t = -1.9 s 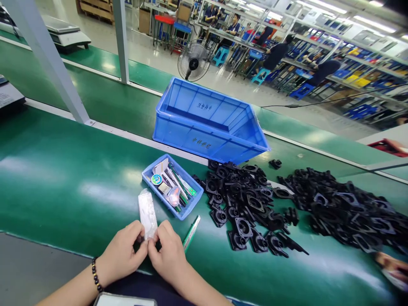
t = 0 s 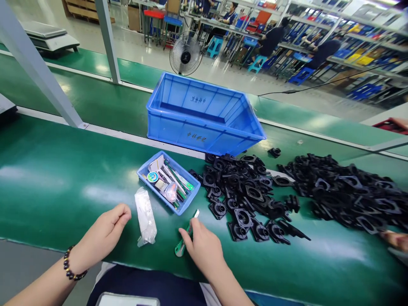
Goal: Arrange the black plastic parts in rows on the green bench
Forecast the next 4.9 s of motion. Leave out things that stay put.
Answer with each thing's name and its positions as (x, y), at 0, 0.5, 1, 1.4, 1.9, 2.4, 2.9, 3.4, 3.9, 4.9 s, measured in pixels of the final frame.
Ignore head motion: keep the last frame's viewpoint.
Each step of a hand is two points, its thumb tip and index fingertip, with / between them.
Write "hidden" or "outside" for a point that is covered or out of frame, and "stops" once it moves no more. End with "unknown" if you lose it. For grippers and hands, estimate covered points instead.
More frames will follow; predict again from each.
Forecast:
green utility knife: (187, 234) (193, 242) (156, 229) (153, 229) (164, 226) (159, 223) (153, 209) (150, 209) (149, 209) (151, 199)
left hand: (130, 214)/(125, 227) (146, 226)/(142, 238) (147, 227)/(141, 240) (146, 227)/(142, 239) (141, 230)/(137, 242) (149, 226)/(140, 221) (143, 214)/(143, 224) (144, 215)/(143, 225) (143, 214)/(145, 222) (134, 195)/(138, 198)
right hand: (184, 229)/(189, 231) (198, 250)/(193, 238) (170, 252)/(157, 228) (168, 259)/(154, 228) (168, 236)/(161, 220) (148, 238)/(153, 222) (156, 217)/(151, 205) (154, 216)/(148, 201) (154, 218)/(148, 202) (150, 206)/(150, 193)

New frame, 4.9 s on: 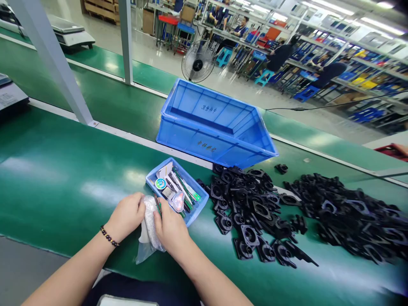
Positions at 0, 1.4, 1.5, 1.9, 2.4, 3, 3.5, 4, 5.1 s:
clear plastic bag of white labels: (149, 228) (137, 230) (137, 232) (140, 235) (143, 236) (141, 236) (142, 236) (140, 240) (136, 230)
green utility knife: (159, 207) (209, 267) stops
left hand: (142, 201)/(146, 203) (139, 227)/(141, 232) (142, 226)/(143, 232) (145, 224)/(136, 241) (154, 230)/(145, 243) (151, 224)/(148, 243) (151, 227)/(146, 242) (150, 209)/(150, 234) (120, 215)/(106, 224)
right hand: (158, 213)/(158, 199) (150, 244)/(154, 218) (151, 242)/(152, 221) (155, 240)/(151, 231) (130, 251)/(139, 253) (133, 250)/(142, 248) (141, 240)/(146, 243) (143, 225)/(148, 227) (163, 222)/(175, 226)

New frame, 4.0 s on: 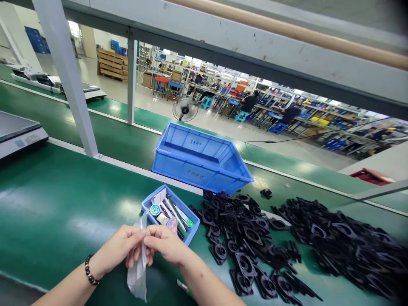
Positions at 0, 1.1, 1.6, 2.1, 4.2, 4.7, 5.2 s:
clear plastic bag of white labels: (138, 259) (135, 251) (119, 210) (116, 188) (124, 190) (119, 193) (119, 191)
left hand: (148, 228)/(147, 256) (120, 236)/(107, 245) (119, 191)/(113, 192) (126, 177)/(120, 176) (119, 214)/(120, 194) (102, 204)/(102, 193) (101, 195)/(106, 190)
right hand: (141, 241)/(145, 248) (159, 244)/(169, 246) (126, 202)/(125, 208) (128, 200)/(126, 206) (126, 220)/(123, 207) (189, 279)/(188, 271) (172, 278)/(165, 266)

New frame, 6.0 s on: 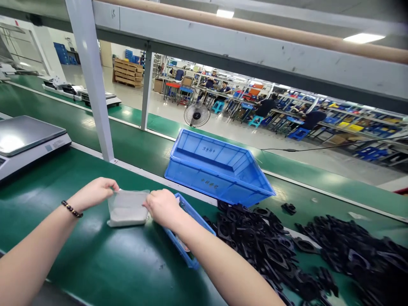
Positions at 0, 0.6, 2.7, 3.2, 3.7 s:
clear plastic bag of white labels: (128, 208) (128, 219) (128, 223) (127, 221) (128, 225)
left hand: (112, 194)/(116, 196) (109, 216)/(114, 212) (118, 232)/(125, 213) stops
right hand: (143, 204)/(149, 206) (147, 213)/(152, 214) (124, 230)/(128, 224) unknown

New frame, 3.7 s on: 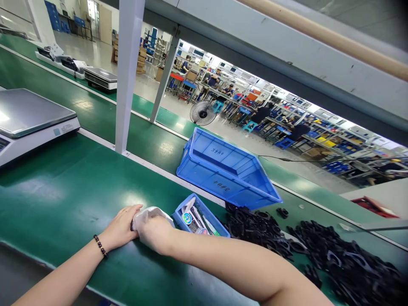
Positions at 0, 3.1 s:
clear plastic bag of white labels: (150, 223) (196, 176)
left hand: (137, 229)/(143, 208) (214, 232)/(209, 219)
right hand: (145, 231)/(141, 225) (204, 218)/(201, 218)

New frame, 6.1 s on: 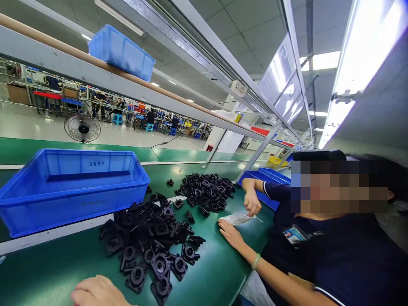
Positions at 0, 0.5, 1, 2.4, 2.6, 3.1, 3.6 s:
stack of white label strips: hidden hidden (110, 283) (112, 270) (112, 271) (113, 272) (112, 275)
single white label strip: hidden hidden hidden (227, 215) (226, 214) (225, 217) (135, 265)

